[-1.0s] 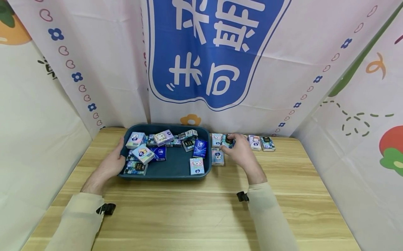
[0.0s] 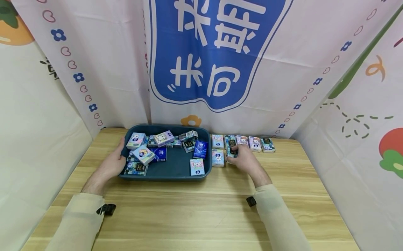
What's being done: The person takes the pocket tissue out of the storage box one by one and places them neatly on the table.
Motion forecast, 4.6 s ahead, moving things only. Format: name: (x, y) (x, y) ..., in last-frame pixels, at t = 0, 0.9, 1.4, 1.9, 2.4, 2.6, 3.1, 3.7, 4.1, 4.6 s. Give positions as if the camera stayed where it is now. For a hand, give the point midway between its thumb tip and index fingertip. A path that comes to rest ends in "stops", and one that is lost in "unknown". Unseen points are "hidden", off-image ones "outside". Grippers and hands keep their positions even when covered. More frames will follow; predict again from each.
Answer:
light blue cartoon tissue pack: (197, 167) (197, 167) (197, 167) (197, 167) (197, 167) (194, 168) (192, 168) (182, 167) stops
right hand: (224, 154) (222, 155) (215, 149) (199, 149) (187, 159) (188, 164) (185, 167) (174, 165) stops

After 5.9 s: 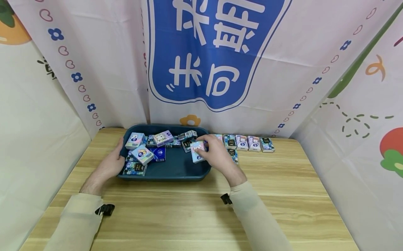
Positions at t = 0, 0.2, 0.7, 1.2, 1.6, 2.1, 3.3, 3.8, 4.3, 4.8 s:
light blue cartoon tissue pack: (198, 151) (205, 149) (220, 146) (233, 147) (241, 150) (245, 155) stops
right hand: (191, 145) (198, 143) (214, 140) (228, 141) (235, 144) (240, 148) (239, 152) (239, 150) (227, 142) (207, 138)

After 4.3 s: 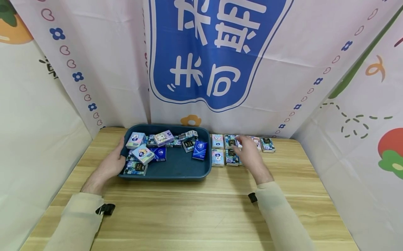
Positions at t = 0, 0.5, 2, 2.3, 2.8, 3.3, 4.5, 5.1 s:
blue floral tissue pack with black label: (188, 135) (188, 135) (186, 135) (186, 135) (186, 136) (187, 133) (205, 135) (221, 137)
right hand: (228, 142) (207, 138) (182, 139) (183, 138) (184, 137) (185, 135) (205, 135) (221, 136)

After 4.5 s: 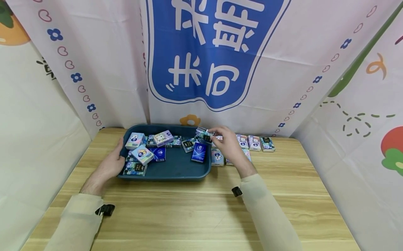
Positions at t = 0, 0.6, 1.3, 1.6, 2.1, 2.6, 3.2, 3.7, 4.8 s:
blue floral tissue pack with black label: (205, 135) (220, 137) (240, 140) (246, 143) (255, 148) (261, 154) (260, 158) (258, 159) (255, 158)
right hand: (204, 135) (220, 136) (240, 139) (246, 142) (254, 148) (260, 154) (259, 158) (260, 162) (251, 151)

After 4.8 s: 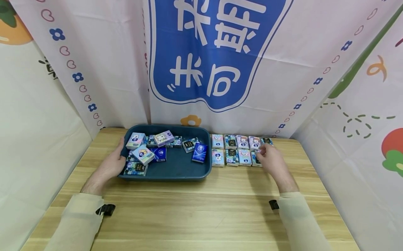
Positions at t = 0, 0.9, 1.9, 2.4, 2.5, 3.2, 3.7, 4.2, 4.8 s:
dark blue tissue pack: (200, 153) (200, 153) (197, 152) (194, 154) (193, 153) (193, 150) (198, 146) (209, 143) (228, 141)
right hand: (251, 151) (218, 142) (189, 147) (185, 152) (185, 151) (184, 151) (188, 146) (199, 142) (218, 141)

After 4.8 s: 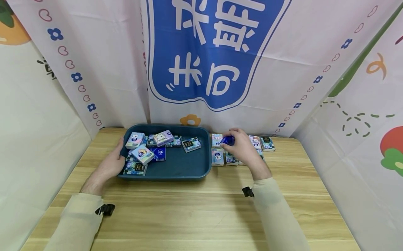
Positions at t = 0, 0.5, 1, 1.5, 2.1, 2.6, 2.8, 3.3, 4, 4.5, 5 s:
dark blue tissue pack: (228, 141) (243, 142) (257, 145) (269, 149) (276, 153) (278, 158) (278, 159) (277, 159) (273, 158) stops
right hand: (217, 140) (232, 141) (246, 144) (258, 147) (266, 151) (269, 155) (268, 157) (266, 157) (265, 157) (262, 161) (262, 158)

